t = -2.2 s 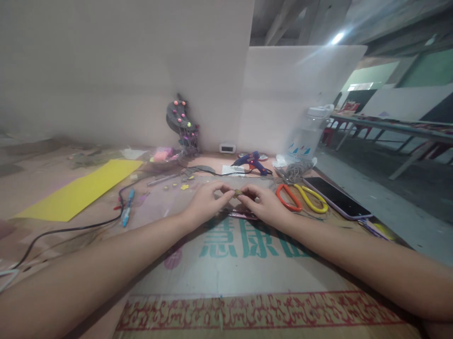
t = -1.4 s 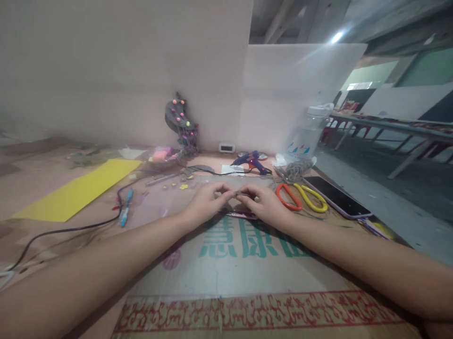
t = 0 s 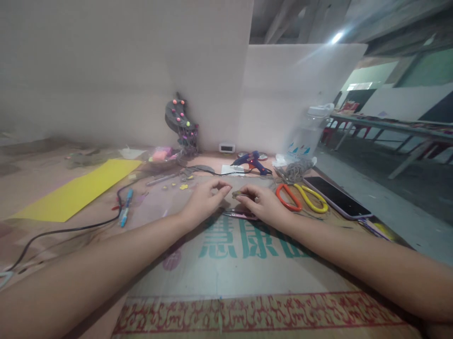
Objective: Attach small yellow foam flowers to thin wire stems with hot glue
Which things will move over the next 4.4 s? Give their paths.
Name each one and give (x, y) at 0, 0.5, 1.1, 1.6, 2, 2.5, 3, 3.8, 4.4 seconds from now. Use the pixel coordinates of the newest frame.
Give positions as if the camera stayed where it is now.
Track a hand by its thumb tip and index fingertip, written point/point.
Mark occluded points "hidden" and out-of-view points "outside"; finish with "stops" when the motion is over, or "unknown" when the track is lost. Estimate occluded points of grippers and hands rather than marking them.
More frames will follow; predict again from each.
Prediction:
pink thread snips: (239, 215) (239, 215) (239, 215) (235, 216) (243, 183) (240, 187) stops
right hand: (236, 197)/(237, 200) (236, 199)/(237, 201) (239, 202)/(239, 191) (240, 216)/(236, 219) (248, 186)/(241, 180) (246, 189)/(238, 184) (244, 192)/(237, 186) (246, 189)/(238, 186) (246, 188)/(239, 184)

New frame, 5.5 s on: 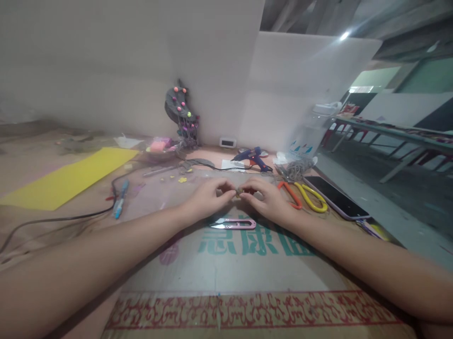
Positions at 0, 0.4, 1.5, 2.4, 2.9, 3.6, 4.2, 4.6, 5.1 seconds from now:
right hand: (241, 194)/(239, 193) (239, 195)/(240, 195) (241, 194)/(240, 196) (244, 188)/(238, 190) (242, 192)/(240, 195) (253, 181)/(251, 187) (273, 169)/(268, 170) (278, 160)/(278, 167) (252, 165)/(255, 161)

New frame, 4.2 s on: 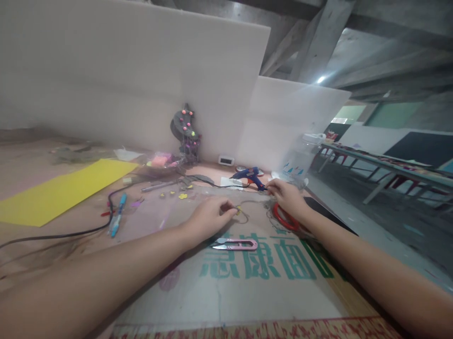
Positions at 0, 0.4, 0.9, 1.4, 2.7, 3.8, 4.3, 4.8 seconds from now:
blue hot glue gun: (248, 175) (248, 175) (248, 174) (257, 167) (269, 214) stops
right hand: (270, 189)/(266, 189) (275, 181)/(275, 188) (249, 184)/(252, 180) (252, 174)/(251, 172) (261, 220)/(267, 219) stops

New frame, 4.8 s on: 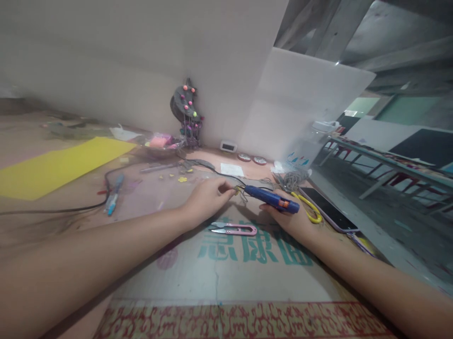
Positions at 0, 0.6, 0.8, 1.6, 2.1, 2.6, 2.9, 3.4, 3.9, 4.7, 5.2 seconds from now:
blue hot glue gun: (272, 200) (271, 201) (272, 200) (272, 200) (271, 200) (271, 200) (272, 199) (270, 200) (275, 199) (269, 182) (250, 163)
right hand: (260, 204)/(269, 206) (260, 207)/(267, 207) (260, 205)/(268, 207) (261, 204)/(268, 205) (260, 205)/(269, 206) (260, 205)/(268, 207) (260, 206)/(267, 206) (260, 206)/(267, 207) (262, 204)/(269, 204) (263, 189)/(260, 190) (249, 168)/(252, 166)

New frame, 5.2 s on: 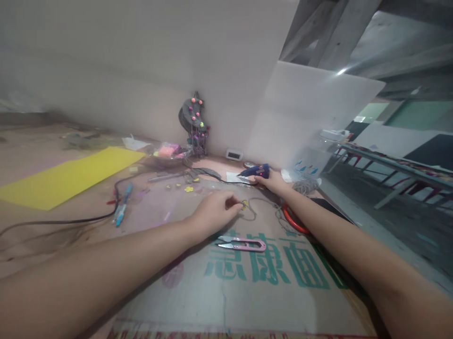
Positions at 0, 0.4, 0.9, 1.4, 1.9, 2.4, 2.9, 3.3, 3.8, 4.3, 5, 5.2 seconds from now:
left hand: (241, 205)/(239, 209) (241, 204)/(239, 207) (241, 201)/(239, 206) (245, 212)/(241, 218) (244, 209)/(243, 214) (250, 215)/(253, 216) (245, 209)/(245, 214) stops
right hand: (255, 177)/(259, 175) (263, 182)/(266, 176) (248, 210)/(249, 196) (255, 204)/(254, 208) (251, 203)/(253, 207) (250, 203)/(252, 206) (250, 204)/(251, 207) (250, 207)/(247, 201) (249, 206)/(245, 202) (250, 205)/(250, 206) stops

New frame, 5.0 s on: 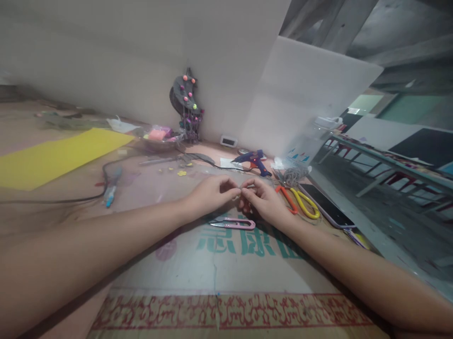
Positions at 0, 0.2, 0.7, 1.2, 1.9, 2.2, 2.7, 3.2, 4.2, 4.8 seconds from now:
left hand: (240, 191)/(237, 194) (239, 189)/(236, 194) (239, 190)/(237, 193) (238, 187)/(235, 194) (239, 187)/(233, 195) (240, 186)/(234, 194) (224, 171)/(223, 183) (228, 174)/(228, 185) (233, 182)/(232, 186) (240, 186)/(237, 191)
right hand: (241, 188)/(243, 190) (242, 187)/(242, 190) (240, 189)/(243, 192) (240, 190)/(239, 192) (239, 194)/(236, 196) (240, 192)/(237, 195) (240, 191)/(239, 193) (240, 191)/(239, 194) stops

